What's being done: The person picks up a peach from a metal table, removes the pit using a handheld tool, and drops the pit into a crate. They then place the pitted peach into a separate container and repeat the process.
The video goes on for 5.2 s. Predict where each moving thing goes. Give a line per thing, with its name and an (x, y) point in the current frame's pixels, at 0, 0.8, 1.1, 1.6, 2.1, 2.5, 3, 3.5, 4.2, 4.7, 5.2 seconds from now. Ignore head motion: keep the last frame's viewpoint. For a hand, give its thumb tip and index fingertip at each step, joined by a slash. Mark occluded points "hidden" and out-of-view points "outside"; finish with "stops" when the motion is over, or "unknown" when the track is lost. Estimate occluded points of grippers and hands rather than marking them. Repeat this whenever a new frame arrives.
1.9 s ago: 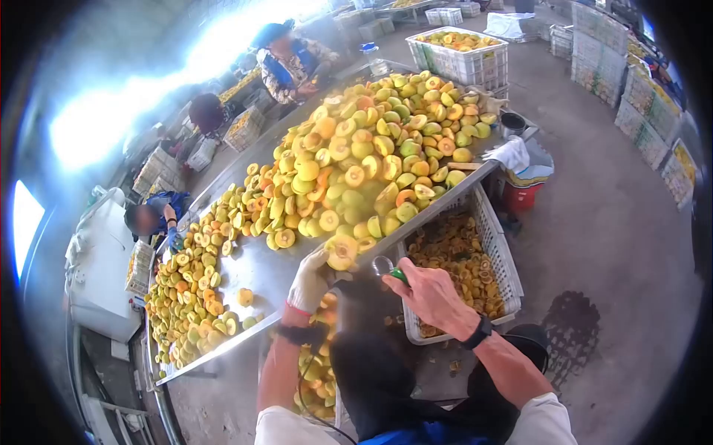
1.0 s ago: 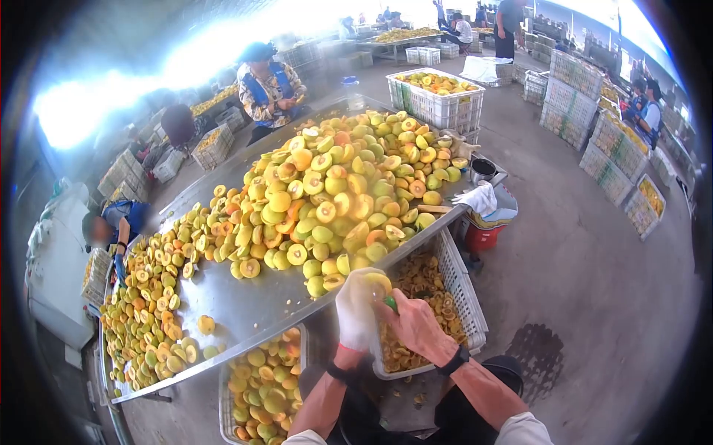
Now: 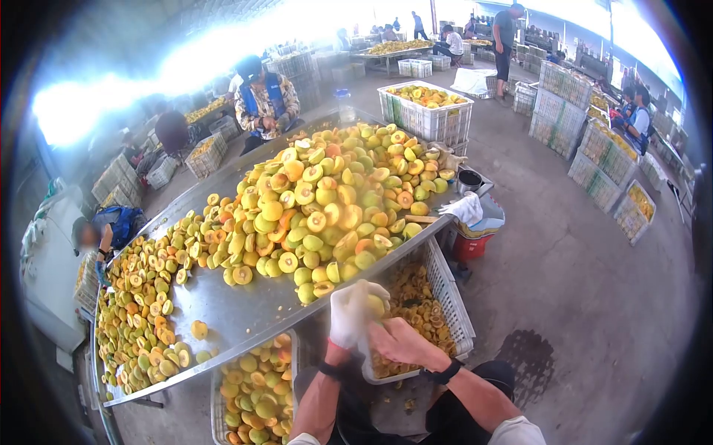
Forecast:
green-handled pitting tool: (377, 322) (412, 298) (411, 294) (401, 320) (387, 319) (361, 312) (376, 294) (372, 308) (381, 311) (414, 304) (404, 306)
yellow peach half: (375, 304) (331, 295) hidden hidden hidden hidden hidden hidden hidden hidden hidden
yellow peach half: (242, 275) (242, 275) (242, 275) (242, 275) (245, 273) (259, 269) (362, 284) (367, 290) (377, 289) (284, 317) hidden
left hand: (367, 285)/(386, 298) (299, 276)/(329, 273) (266, 369)/(268, 371) (248, 310)/(245, 308) (248, 273)/(235, 269) (258, 270)/(253, 266) (361, 286)/(369, 267) (341, 266)/(370, 276) (349, 267)/(381, 277) (267, 304)/(283, 300) (249, 371)/(249, 369)
right hand: (368, 323)/(374, 349) (407, 304)/(423, 306) (404, 297)/(420, 302) (397, 327)/(414, 328) (382, 323)/(399, 324) (358, 319)/(377, 321) (373, 304)/(383, 303) (363, 313)/(369, 316) (376, 313)/(391, 339) (408, 309)/(426, 320) (397, 310)/(416, 314)

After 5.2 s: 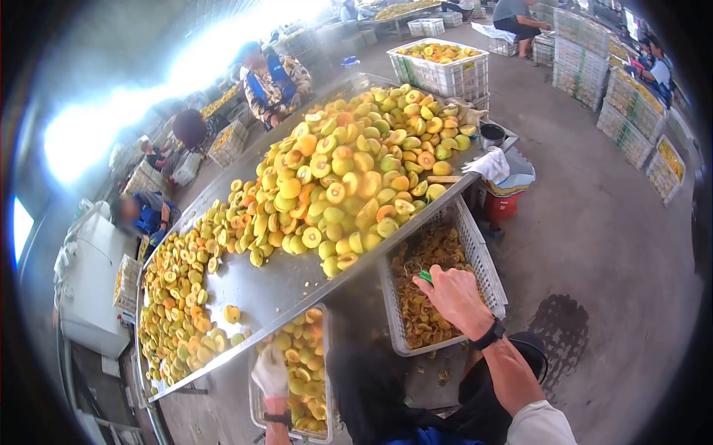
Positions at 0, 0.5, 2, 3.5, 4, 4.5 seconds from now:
green-handled pitting tool: (424, 276) (416, 269) (382, 269) (420, 248) (397, 260) (389, 270)
orange peach half: hidden hidden (340, 243) (393, 259) (376, 265) (375, 265)
left hand: (276, 350)/(276, 348) (318, 200)/(317, 196) (330, 245)/(344, 232) (362, 243)/(389, 244) (344, 252)/(377, 247) (346, 248)/(377, 242)
right hand: (417, 280)/(438, 284) (407, 273)/(429, 277) (378, 275)/(395, 273) (409, 255)/(406, 260) (388, 271)/(405, 263) (389, 278)/(402, 277)

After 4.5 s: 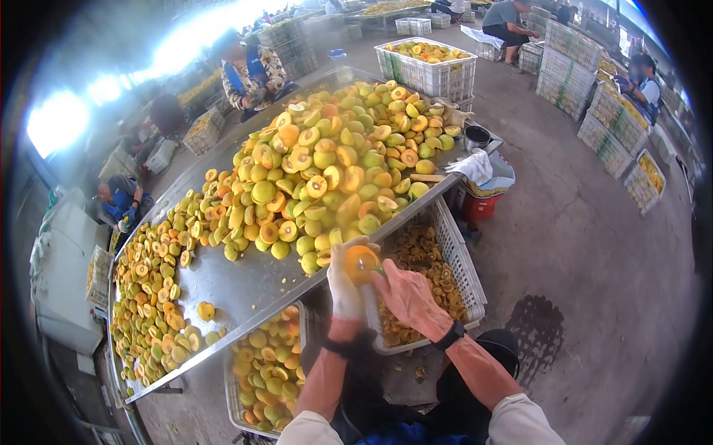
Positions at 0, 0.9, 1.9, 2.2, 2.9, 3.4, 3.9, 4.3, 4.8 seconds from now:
green-handled pitting tool: (375, 269) (373, 280) (376, 278) (376, 271) (437, 274) (416, 273) (395, 278) (381, 285) (370, 287)
orange peach half: (361, 264) (366, 266) (378, 267) (377, 259) (282, 315) hidden hidden hidden hidden
left hand: (332, 246)/(363, 240) (347, 250)/(370, 249) (364, 250)/(386, 258) (361, 235)/(387, 249) (256, 299)/(279, 294) (248, 400)/(253, 401) (272, 400)/(256, 393) (222, 303)/(217, 296) (238, 248)/(224, 242)
right hand: (375, 277)/(389, 276) (370, 291)/(371, 284) (373, 282)/(387, 312) (376, 275)/(387, 308) (430, 281)/(441, 282) (408, 278)/(422, 279) (389, 283)/(405, 287) (382, 293)/(387, 286) (374, 295)/(375, 284)

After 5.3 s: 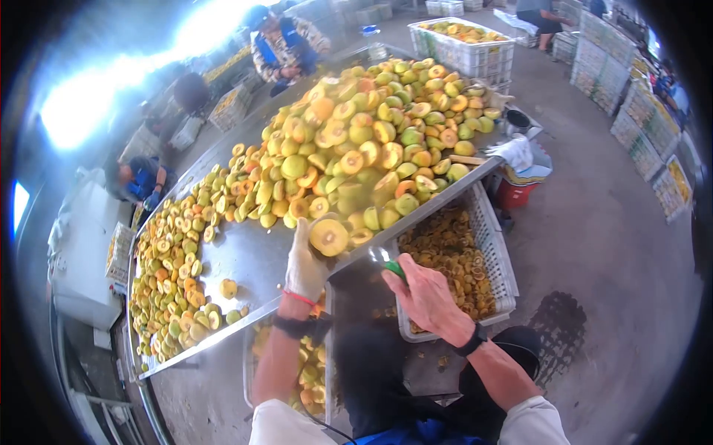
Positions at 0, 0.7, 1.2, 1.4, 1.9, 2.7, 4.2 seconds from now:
green-handled pitting tool: (389, 265) (410, 255) (419, 268) (437, 260) (457, 282) (429, 265) (417, 261)
yellow peach half: (329, 236) (397, 237) (425, 255) (438, 246) (323, 279) hidden hidden
left hand: (303, 220)/(333, 216) (366, 218)/(395, 215) (409, 224)/(437, 238) (415, 215)/(445, 228) (286, 265)/(320, 254) (280, 245)/(275, 238) (379, 215)/(416, 223)
right hand: (389, 278)/(400, 272) (401, 262)/(409, 252) (417, 276)/(422, 307) (435, 266)/(436, 298) (458, 293)/(462, 292) (430, 275)/(438, 268) (407, 268)/(417, 262)

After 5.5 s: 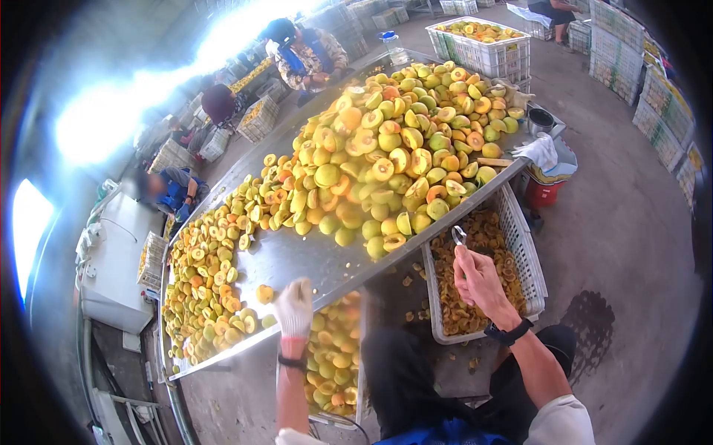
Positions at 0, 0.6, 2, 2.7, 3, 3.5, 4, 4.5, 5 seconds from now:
green-handled pitting tool: (460, 240) (455, 224) (461, 242) (455, 241) (452, 245) (443, 254) (447, 257) (441, 257) (440, 254)
orange peach half: hidden hidden (428, 229) (439, 232) (439, 231) (436, 239) (443, 245) stops
left hand: (307, 284)/(305, 286) (337, 182)/(333, 195) (398, 209)/(431, 207) (412, 212)/(442, 208) (409, 215)/(440, 213) (412, 224)/(438, 225) (431, 231)/(445, 233) (430, 219)/(454, 228) (429, 216)/(455, 228)
right hand: (460, 243)/(464, 275) (452, 229)/(455, 256) (458, 252)/(473, 253) (450, 251)/(467, 251) (448, 252)/(463, 250) (440, 265)/(440, 253) (444, 270)/(446, 262) (439, 271)/(444, 282) (438, 269)/(440, 282)

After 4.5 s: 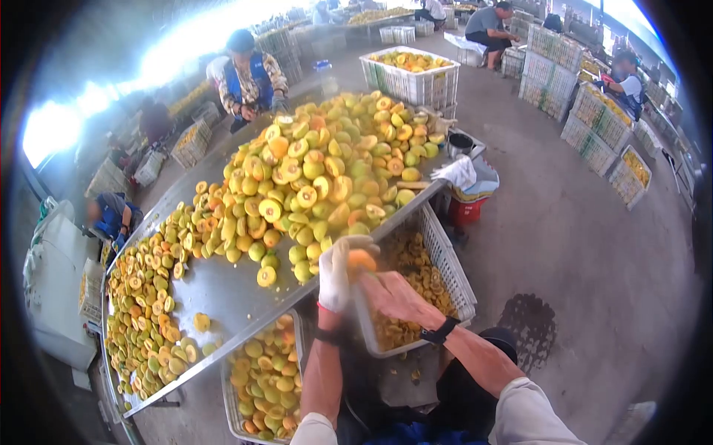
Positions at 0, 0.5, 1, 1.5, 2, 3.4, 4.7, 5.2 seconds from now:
green-handled pitting tool: (363, 274) (361, 270) (385, 271) (380, 266) (377, 266) (364, 281) (376, 293) (372, 288)
orange peach half: (361, 261) (361, 257) (339, 249) (270, 371) hidden hidden hidden hidden
yellow-green peach half: (266, 276) (266, 276) (266, 276) (266, 276) (266, 276) (338, 271) (370, 283) (371, 276)
left hand: (348, 239)/(371, 246) (347, 236)/(372, 246) (311, 233)/(340, 232) (253, 359)/(264, 359) (289, 399)/(281, 394) (339, 276)/(329, 251) (357, 256)/(379, 276) (358, 249)/(380, 270)
right hand: (362, 286)/(368, 297) (360, 284)/(364, 297) (385, 276)/(399, 299) (378, 272)/(392, 288) (374, 274)/(385, 290) (360, 294)/(378, 292) (367, 305)/(377, 314) (363, 294)/(383, 317)

